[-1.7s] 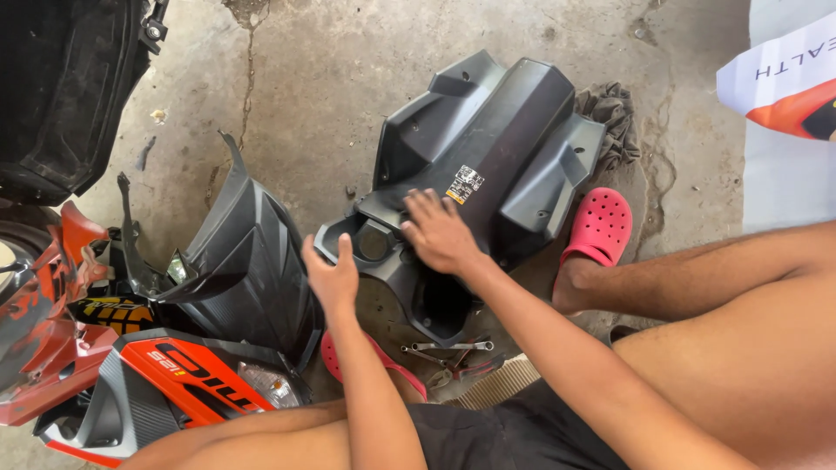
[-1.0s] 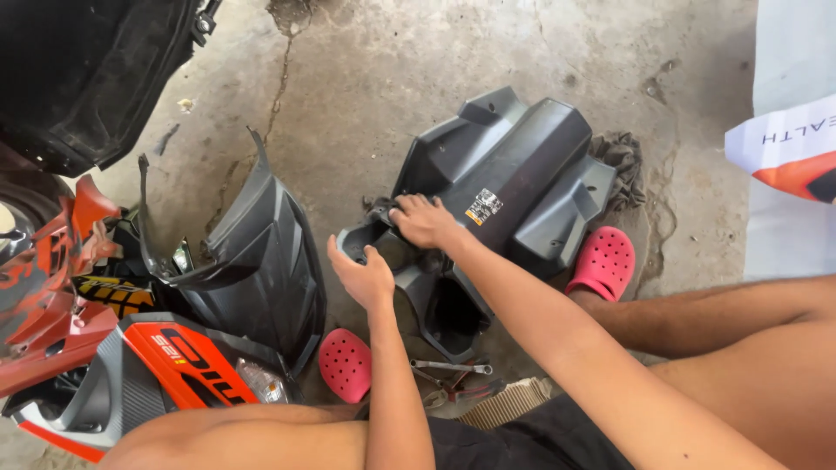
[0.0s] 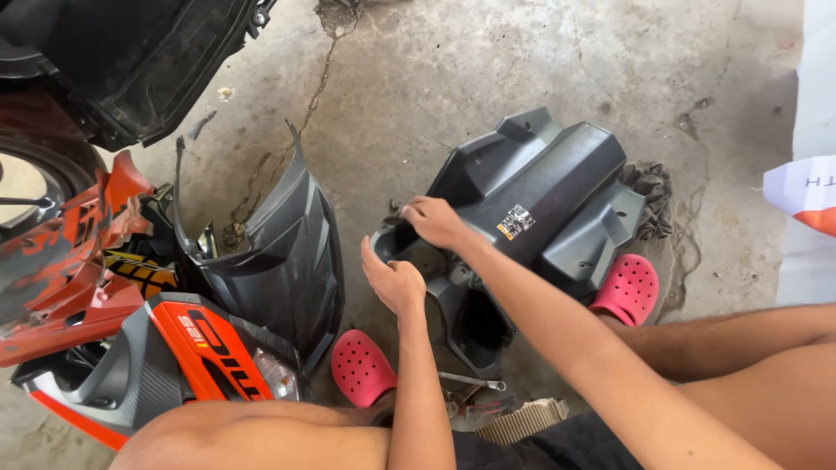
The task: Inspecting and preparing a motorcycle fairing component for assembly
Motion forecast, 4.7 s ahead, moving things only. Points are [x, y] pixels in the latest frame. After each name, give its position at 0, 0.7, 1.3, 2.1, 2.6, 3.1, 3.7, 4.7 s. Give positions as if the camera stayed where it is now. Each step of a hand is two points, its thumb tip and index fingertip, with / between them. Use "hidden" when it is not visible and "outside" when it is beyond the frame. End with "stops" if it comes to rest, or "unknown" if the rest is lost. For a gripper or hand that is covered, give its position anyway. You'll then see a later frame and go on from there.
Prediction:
dark gray plastic leg shield fairing with sticker: [517, 219] [518, 223] [524, 224] [502, 222] [528, 183] [484, 192] [469, 216] [494, 236]
small black wiping cloth: [398, 219] [405, 240] [449, 228] [583, 156] [595, 106] [451, 147] [470, 166] [513, 206]
left hand: [388, 263]/[367, 235] [387, 265]/[368, 236] [387, 266]/[366, 235] [364, 277]/[352, 290] [410, 284]/[421, 281] [462, 302]/[473, 291] [470, 324]/[474, 326] [492, 142]/[431, 134]
right hand: [405, 212]/[408, 221] [418, 224]/[407, 228] [449, 246]/[459, 234] [597, 139]/[604, 136] [636, 93]/[633, 85] [470, 120]/[488, 121] [498, 143]/[517, 138] [506, 186]/[518, 173]

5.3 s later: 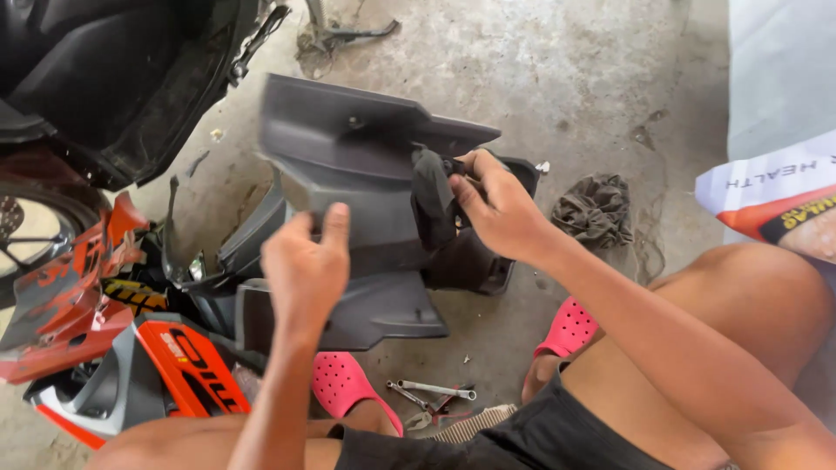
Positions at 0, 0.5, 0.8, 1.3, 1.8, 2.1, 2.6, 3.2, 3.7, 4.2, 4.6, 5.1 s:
dark gray plastic leg shield fairing with sticker: [385, 222] [395, 224] [399, 229] [412, 237] [426, 228] [432, 231] [419, 245] [418, 236] [416, 241] [424, 227] stops
small black wiping cloth: [432, 196] [399, 210] [410, 245] [425, 225] [422, 248] [433, 232] [427, 265] [400, 265] [428, 296] [443, 229] [424, 321] [443, 310]
left hand: [340, 208]/[330, 231] [408, 279]/[395, 273] [425, 306]/[402, 298] [417, 294]/[401, 269] [444, 315]/[431, 252] [454, 335]/[447, 249] [414, 324]/[417, 236] [398, 319]/[399, 237] [407, 292]/[401, 231] [390, 295]/[414, 223] [408, 301]/[412, 233] [387, 313]/[402, 235]
right hand: [449, 180]/[450, 177] [417, 212]/[397, 196] [430, 249]/[404, 225] [440, 242]/[426, 216] [445, 270]/[421, 238] [454, 250]/[429, 219] [449, 249]/[429, 216] [422, 302]/[421, 259] [433, 292]/[458, 288] [447, 234]/[451, 218] [428, 303]/[449, 300] [444, 302]/[452, 290]

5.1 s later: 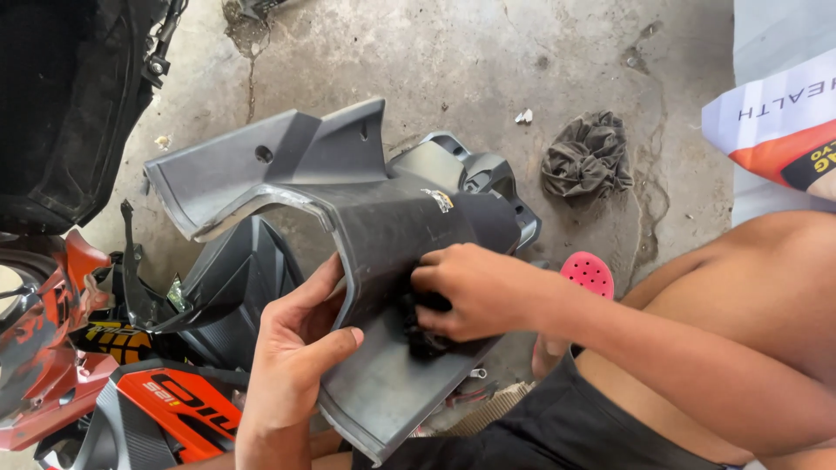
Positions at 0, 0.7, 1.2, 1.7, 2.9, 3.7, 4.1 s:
small black wiping cloth: [425, 324] [371, 361] [375, 358] [401, 307] [440, 266] [470, 274] [442, 267]
left hand: [355, 350]/[359, 251] [358, 336]/[360, 238] [357, 336]/[357, 239] [336, 334]/[340, 240] [338, 352]/[350, 253] [353, 358]/[363, 259] [362, 346]/[369, 257]
right hand: [424, 314]/[432, 297] [395, 391]/[371, 378] [396, 374]/[386, 327] [421, 316]/[408, 306] [446, 282]/[449, 279] [457, 256]/[478, 266] [435, 284]/[454, 291]

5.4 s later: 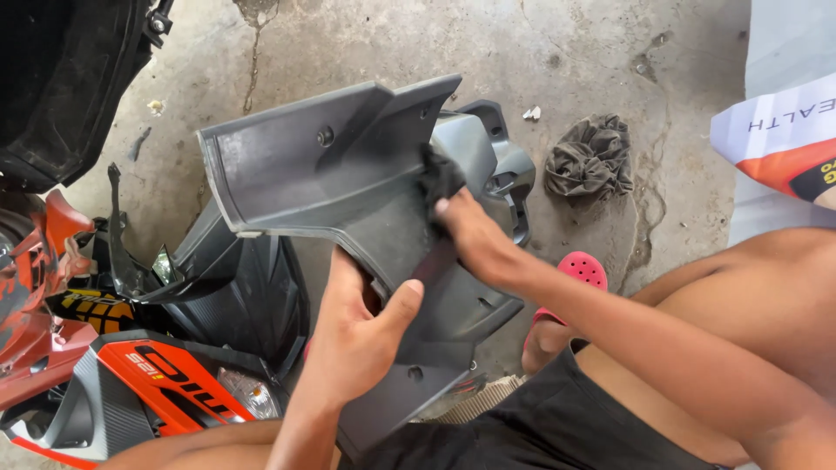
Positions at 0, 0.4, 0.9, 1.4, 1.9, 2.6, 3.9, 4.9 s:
dark gray plastic leg shield fairing with sticker: [392, 228] [398, 233] [414, 222] [425, 193] [416, 238] [435, 224] [450, 272] [465, 280]
small black wiping cloth: [439, 180] [435, 189] [424, 165] [371, 235] [417, 191] [414, 237] [414, 256] [371, 231]
left hand: [413, 293]/[392, 224] [438, 307]/[428, 250] [452, 330]/[425, 288] [458, 349]/[450, 359] [452, 317]/[437, 265] [440, 327]/[424, 268] [338, 225]/[353, 196] [353, 273]/[364, 208]
right hand: [446, 205]/[431, 194] [449, 232]/[429, 198] [447, 187]/[428, 165] [417, 311]/[403, 304] [446, 219]/[425, 199] [424, 270]/[405, 253] [421, 219]/[440, 263] [362, 245]/[380, 232]

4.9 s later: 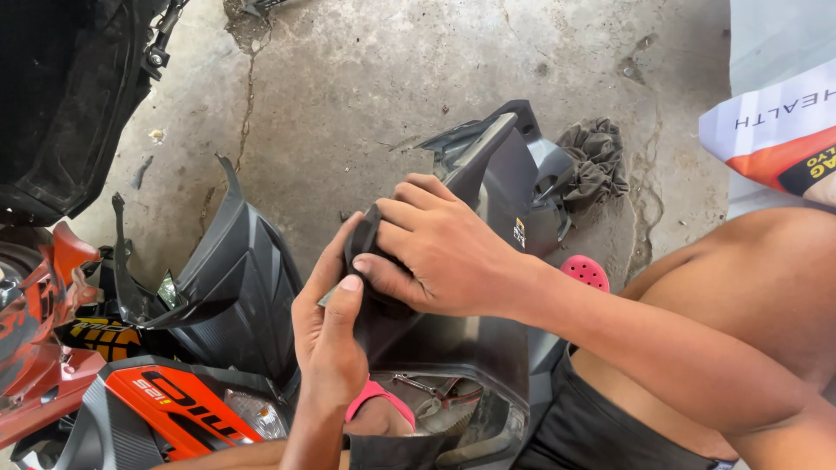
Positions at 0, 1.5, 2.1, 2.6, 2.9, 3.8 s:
dark gray plastic leg shield fairing with sticker: [464, 294] [465, 278] [473, 277] [475, 277] [477, 277] [471, 287]
small black wiping cloth: [370, 248] [423, 229] [470, 186] [485, 126] [488, 150] [411, 255]
left hand: [353, 290]/[362, 225] [346, 287]/[345, 233] [359, 291]/[375, 245] [361, 292]/[390, 254] [407, 287]/[398, 262] [357, 245]/[372, 247]
right hand: [361, 263]/[379, 249] [422, 174]/[464, 199] [467, 133]/[488, 167] [494, 118]/[488, 117] [481, 129]/[513, 155] [444, 267]/[436, 268]

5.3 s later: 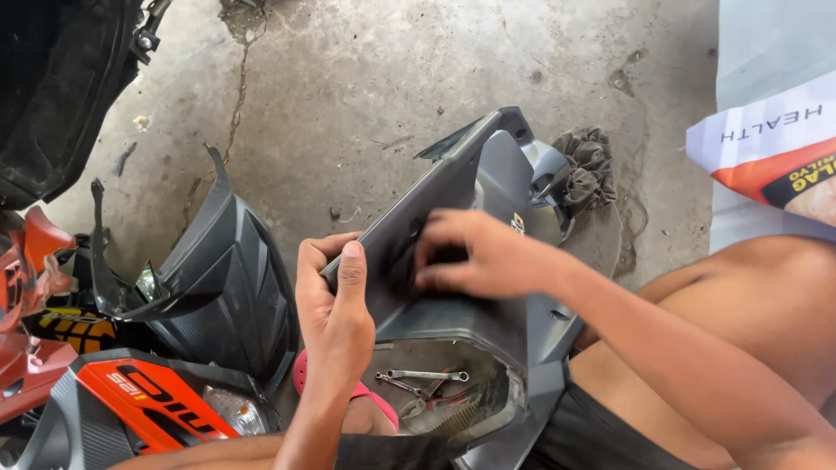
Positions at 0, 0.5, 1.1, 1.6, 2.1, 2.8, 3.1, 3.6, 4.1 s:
small black wiping cloth: [418, 261] [404, 314] [426, 276] [422, 272] [425, 254] [416, 299] [416, 292] [424, 245] [414, 268]
right hand: [421, 283]/[424, 270] [405, 321]/[398, 321] [428, 279]/[429, 272] [422, 269]/[427, 261] [430, 249]/[437, 245] [433, 289]/[437, 292] [425, 281]/[427, 283] [429, 243]/[439, 240] [427, 262]/[432, 254]

